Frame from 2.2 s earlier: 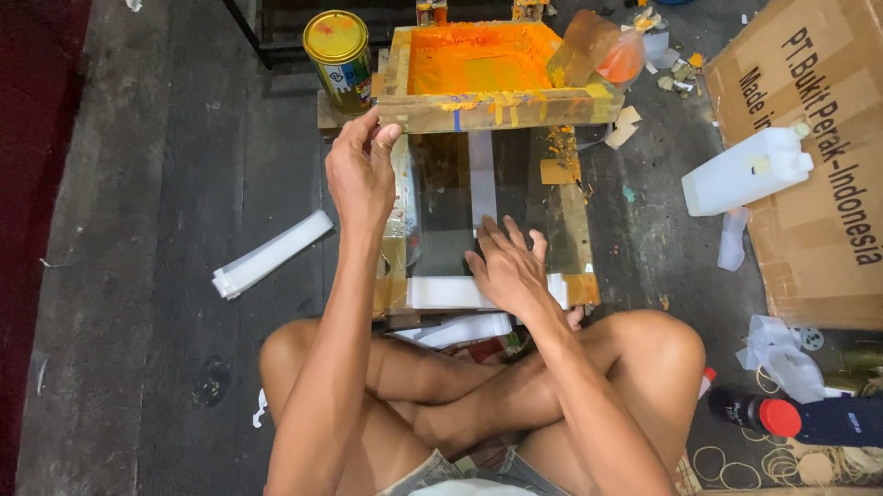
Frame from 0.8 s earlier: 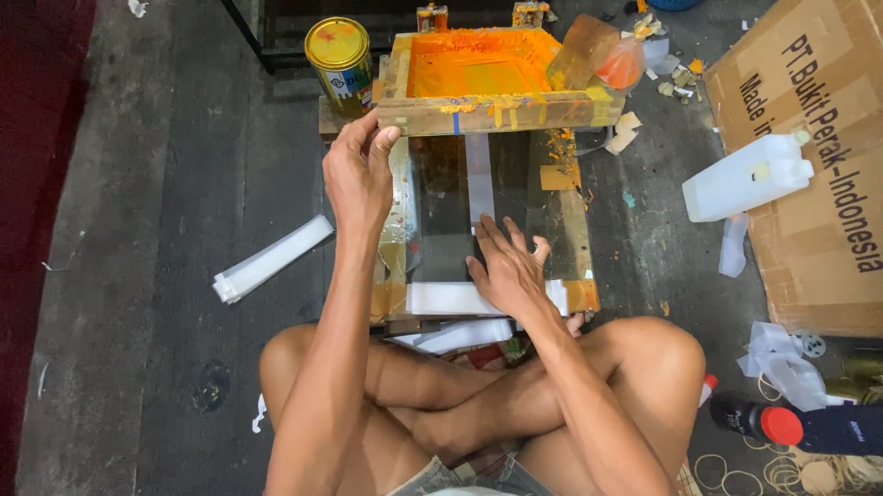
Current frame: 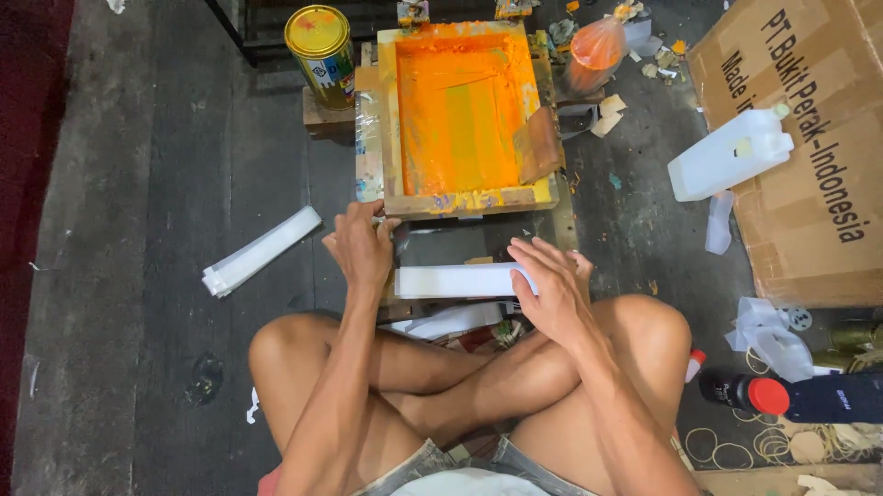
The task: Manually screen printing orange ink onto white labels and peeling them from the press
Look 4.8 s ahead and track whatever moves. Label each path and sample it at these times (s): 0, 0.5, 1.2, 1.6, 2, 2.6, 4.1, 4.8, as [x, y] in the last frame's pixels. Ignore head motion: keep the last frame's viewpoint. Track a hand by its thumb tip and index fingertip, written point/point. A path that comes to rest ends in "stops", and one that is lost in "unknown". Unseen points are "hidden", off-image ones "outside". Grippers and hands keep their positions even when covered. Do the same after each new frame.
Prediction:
left hand: [397, 222]/[384, 206] [436, 269]/[426, 233] [445, 306]/[434, 259] [410, 306]/[395, 267] [405, 298]/[388, 266] [394, 290]/[391, 279] [384, 283]/[390, 278] [384, 280]/[394, 279]
right hand: [514, 274]/[507, 251] [511, 299]/[505, 256] [515, 301]/[507, 257] [545, 277]/[546, 262] [549, 277]/[547, 261] [555, 277]/[547, 259] stops

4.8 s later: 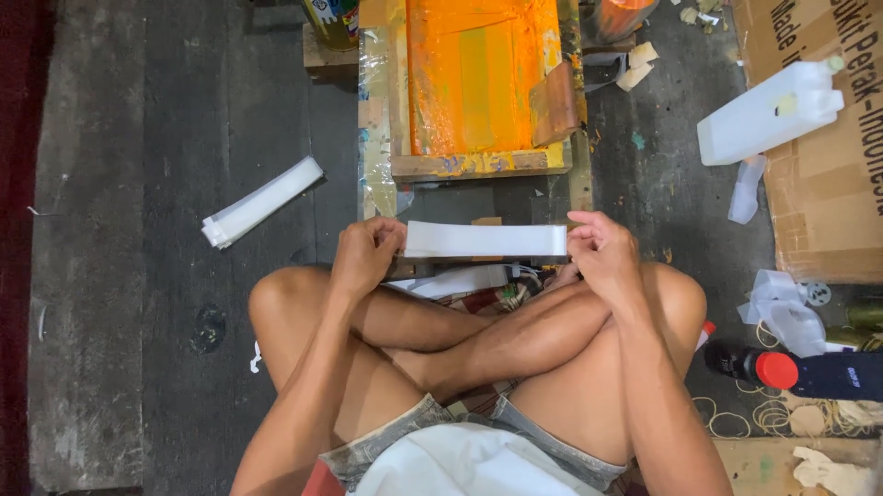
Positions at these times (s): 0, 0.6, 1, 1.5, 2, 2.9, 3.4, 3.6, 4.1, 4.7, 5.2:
brown wooden squeegee: [553, 103] [553, 103] [553, 103] [553, 103] [553, 103] [553, 103] [553, 103] [553, 103] [553, 103] [558, 116] [491, 53]
left hand: [395, 237]/[405, 236] [387, 229]/[397, 235] [394, 217]/[404, 218] [508, 203]/[502, 169] [474, 184]/[468, 138] [427, 182]/[466, 204] [442, 186]/[469, 194] [448, 185]/[466, 184] [428, 166]/[439, 166] [406, 107]/[390, 111] [420, 77]/[396, 74]
right hand: [573, 246]/[567, 222] [587, 231]/[584, 216] [589, 216]/[581, 200] [514, 183]/[510, 157] [490, 201]/[509, 160] [542, 185]/[521, 197] [543, 189]/[526, 186] [539, 190]/[530, 181] [576, 163]/[577, 150] [553, 127]/[580, 117] [498, 59]/[494, 51]

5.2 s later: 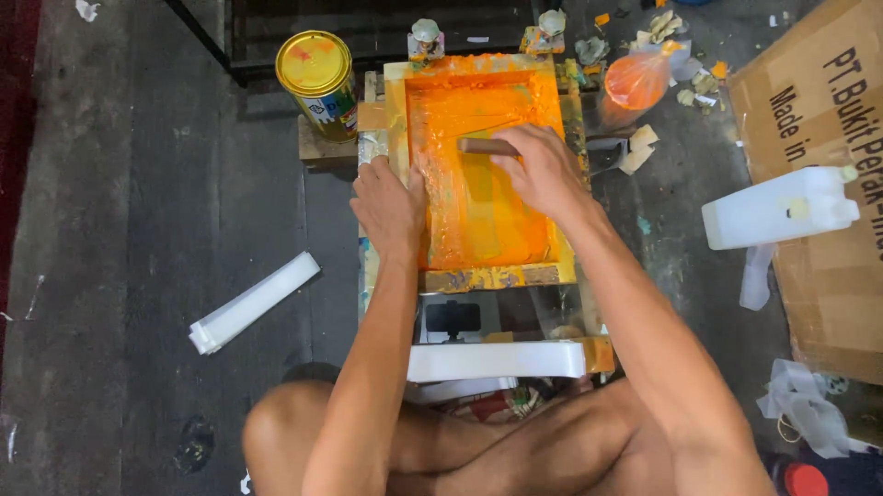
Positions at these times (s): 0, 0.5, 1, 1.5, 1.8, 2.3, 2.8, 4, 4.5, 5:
brown wooden squeegee: [490, 149] [479, 226] [485, 244] [479, 178] [478, 148] [488, 239] [484, 219] [477, 243] [477, 201] [469, 142]
left hand: [414, 167]/[389, 163] [403, 173]/[388, 147] [413, 200]/[406, 167] [458, 198]/[444, 171] [450, 155]/[444, 140] [453, 242]/[450, 219] [450, 238]/[440, 190] [448, 247]/[438, 199] [448, 224]/[430, 172] [438, 147]/[429, 99]
right hand: [497, 155]/[492, 146] [487, 230]/[473, 217] [494, 249]/[486, 223] [496, 192]/[500, 149] [492, 157]/[501, 136] [501, 243]/[507, 222] [510, 233]/[518, 182] [502, 246]/[510, 234] [502, 216]/[511, 165] [491, 154]/[491, 138]

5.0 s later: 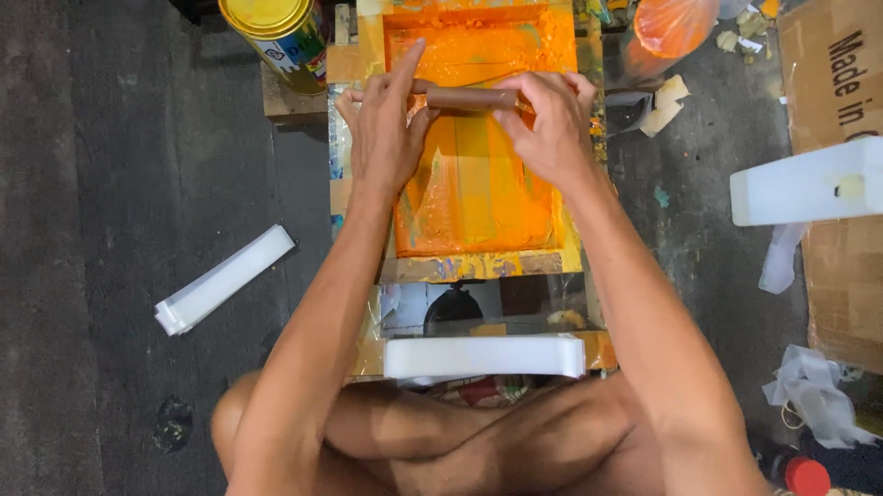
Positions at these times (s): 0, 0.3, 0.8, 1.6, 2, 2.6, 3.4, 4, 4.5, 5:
brown wooden squeegee: [470, 101] [470, 155] [480, 211] [472, 89] [475, 154] [482, 187] [477, 107] [474, 206] [472, 172] [476, 81]
left hand: [434, 105]/[420, 43] [425, 159]/[418, 92] [444, 228]/[426, 170] [436, 107]/[426, 42] [426, 160]/[423, 87] [447, 210]/[427, 146] [431, 114]/[431, 61] [429, 210]/[428, 154] [445, 199]/[425, 138] [441, 87]/[427, 37]
right hand: [498, 114]/[498, 94] [498, 153]/[493, 140] [511, 228]/[516, 188] [496, 104]/[501, 76] [507, 159]/[496, 143] [505, 209]/[519, 148] [494, 113]/[498, 94] [496, 217]/[502, 200] [494, 194]/[514, 129] [499, 93]/[498, 65]

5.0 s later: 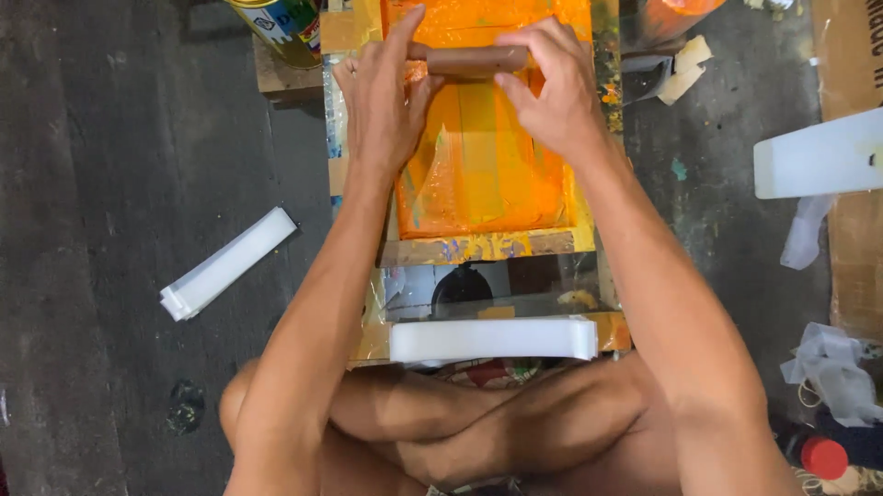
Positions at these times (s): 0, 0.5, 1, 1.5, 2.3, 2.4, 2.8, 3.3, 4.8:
brown wooden squeegee: [476, 62] [478, 156] [479, 200] [468, 106] [481, 161] [485, 180] [481, 167] [466, 75] [484, 174]
left hand: [438, 70]/[418, 14] [428, 161]/[419, 95] [442, 211]/[421, 150] [434, 131]/[413, 61] [445, 172]/[436, 148] [447, 189]/[435, 162] [448, 194]/[430, 145] [429, 106]/[409, 39] [451, 192]/[432, 137]
right hand: [503, 75]/[500, 43] [510, 159]/[496, 150] [512, 214]/[505, 180] [507, 126]/[513, 51] [517, 170]/[504, 151] [520, 189]/[509, 167] [506, 192]/[520, 125] [504, 98]/[507, 26] [523, 191]/[521, 181]

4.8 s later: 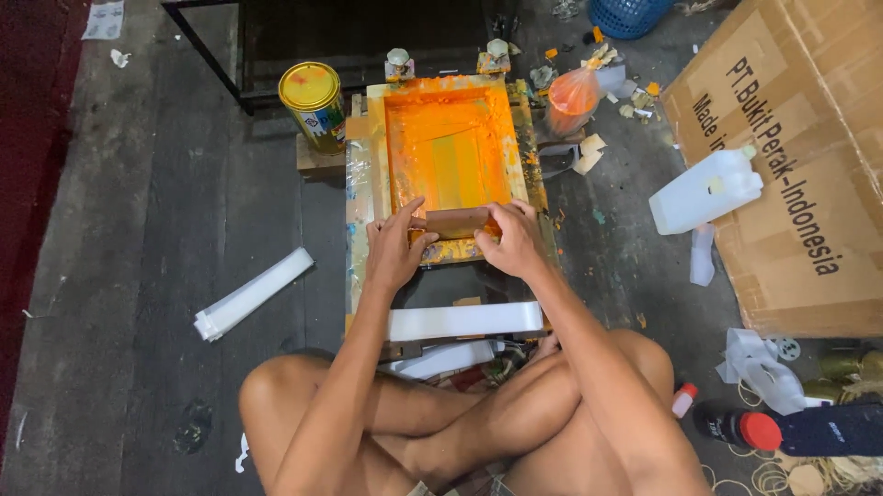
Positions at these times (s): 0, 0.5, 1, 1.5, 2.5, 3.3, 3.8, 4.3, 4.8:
brown wooden squeegee: [457, 222] [454, 218] [454, 219] [454, 220] [447, 183] [455, 205] [445, 142] [447, 193] [453, 207]
left hand: [435, 236]/[421, 199] [434, 235]/[422, 205] [434, 235]/[422, 205] [434, 241]/[419, 205] [416, 190]/[422, 169] [429, 224]/[422, 192] [420, 156]/[414, 128] [415, 203]/[423, 186] [425, 222]/[423, 194]
right hand: [484, 232]/[482, 225] [481, 229]/[488, 230] [478, 230]/[487, 229] [472, 234]/[476, 207] [471, 190]/[466, 169] [475, 219]/[481, 197] [458, 160]/[464, 124] [466, 187]/[460, 185] [473, 219]/[473, 183]

